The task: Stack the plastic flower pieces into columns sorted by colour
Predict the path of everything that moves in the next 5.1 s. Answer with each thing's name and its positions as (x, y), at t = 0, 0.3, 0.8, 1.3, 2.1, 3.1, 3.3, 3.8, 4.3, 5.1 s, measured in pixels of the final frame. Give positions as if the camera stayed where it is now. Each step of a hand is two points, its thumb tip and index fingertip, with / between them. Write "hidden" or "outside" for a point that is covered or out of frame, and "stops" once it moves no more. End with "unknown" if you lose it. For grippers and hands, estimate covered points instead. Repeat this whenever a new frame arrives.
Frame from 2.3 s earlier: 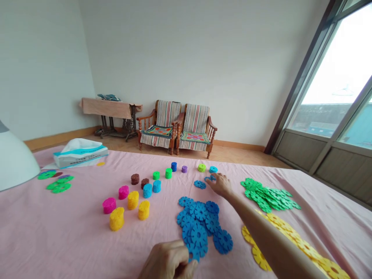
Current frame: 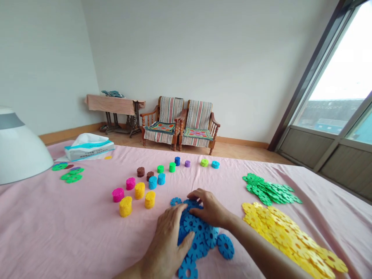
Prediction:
blue plastic flower piece: (192, 203) (195, 184) (185, 181) (185, 181) (185, 181) (185, 181) (185, 181) (185, 181) (185, 181) hidden
blue plastic flower piece: hidden (211, 208) (211, 208) (211, 206) (207, 203) (201, 194) (200, 187) (181, 207) (188, 186) (186, 180)
left hand: (188, 231)/(189, 207) (189, 229)/(190, 207) (184, 223)/(185, 205) (184, 221)/(186, 205) (186, 222)/(186, 206) (186, 223)/(188, 211) (185, 219)/(186, 208) (181, 205)/(180, 214) (178, 203)/(179, 203) (177, 205)/(180, 206)
right hand: (193, 211)/(187, 200) (192, 189)/(191, 178) (191, 181)/(189, 174) (218, 212)/(207, 202) (213, 209)/(208, 200) (204, 200)/(203, 192) (200, 191)/(202, 194) (184, 220)/(178, 199) (186, 194)/(187, 184) (186, 185)/(187, 179)

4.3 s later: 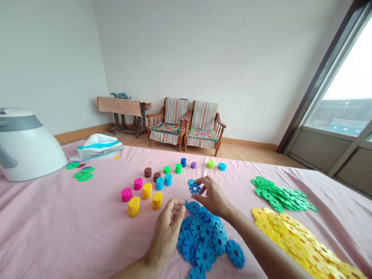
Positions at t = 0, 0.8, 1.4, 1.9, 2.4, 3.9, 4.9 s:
blue plastic flower piece: (194, 208) (194, 208) (194, 208) (196, 208) (191, 206) (192, 182) (188, 183)
left hand: (185, 205)/(186, 205) (185, 207)/(187, 209) (187, 223)/(189, 207) (190, 225)/(192, 208) (188, 212)/(186, 203) (184, 206)/(184, 200) (184, 208)/(184, 201)
right hand: (193, 196)/(194, 185) (192, 187)/(193, 180) (198, 209)/(196, 201) (197, 215)/(194, 204) (194, 206)/(194, 203) (193, 187)/(192, 178) (190, 191)/(181, 181)

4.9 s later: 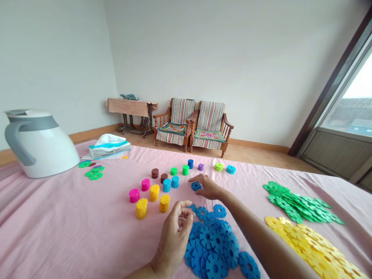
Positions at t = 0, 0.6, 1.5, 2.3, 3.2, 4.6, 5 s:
blue plastic flower piece: (202, 212) (202, 212) (202, 212) (202, 212) (198, 186) hidden hidden
blue plastic flower piece: (219, 211) (219, 211) (219, 211) (219, 211) (219, 211) (218, 200) (199, 184)
left hand: (193, 212)/(193, 205) (194, 213)/(193, 206) (199, 217)/(204, 215) (200, 219)/(207, 209) (196, 189)/(198, 184) (218, 209)/(215, 197) (197, 187)/(198, 179)
right hand: (198, 194)/(189, 183) (197, 192)/(190, 187) (230, 201)/(224, 199) (230, 202)/(225, 199) (230, 201)/(225, 199) (240, 195)/(235, 192) (239, 196)/(233, 193)

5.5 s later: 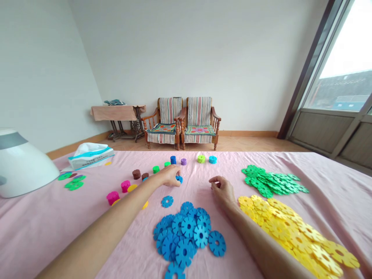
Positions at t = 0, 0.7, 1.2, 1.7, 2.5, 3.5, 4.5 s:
blue plastic flower piece: (167, 201) (170, 201) (172, 196) (180, 178) (179, 180) (178, 180) (175, 181)
left hand: (177, 184)/(179, 178) (166, 208)/(169, 201) (171, 204)/(172, 193) (177, 181)/(180, 176) (176, 186)/(184, 179) (175, 183)/(184, 174) (191, 247)/(193, 232)

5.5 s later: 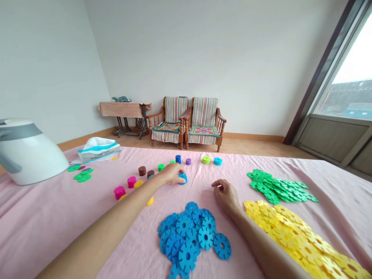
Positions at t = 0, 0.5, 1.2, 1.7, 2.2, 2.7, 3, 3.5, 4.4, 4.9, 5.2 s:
blue plastic flower piece: (184, 226) (184, 226) (185, 227) (181, 189) (183, 178) (183, 178) (182, 178) (182, 178) (182, 178) (182, 178) hidden
blue plastic flower piece: hidden hidden hidden hidden hidden hidden hidden (201, 217) (197, 222) (199, 225) (188, 182)
left hand: (183, 181)/(184, 177) (185, 182)/(186, 177) (185, 241)/(192, 225) (182, 198)/(188, 189) (182, 181)/(183, 178) (183, 182)/(185, 178) (192, 206)/(196, 199) (198, 228)/(204, 220) (195, 233)/(209, 222) (193, 235)/(208, 222) (186, 190)/(192, 182)

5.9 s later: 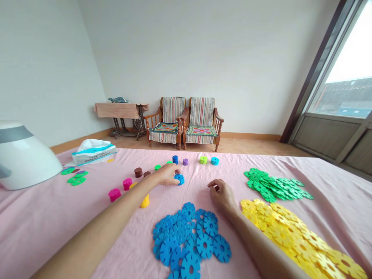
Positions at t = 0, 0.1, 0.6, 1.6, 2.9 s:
blue plastic flower piece: (188, 210) (188, 210) (188, 210) (189, 208) (179, 178)
left hand: (178, 182)/(180, 177) (178, 182)/(180, 178) (187, 214)/(189, 205) (190, 212)/(188, 204) (178, 183)/(182, 176)

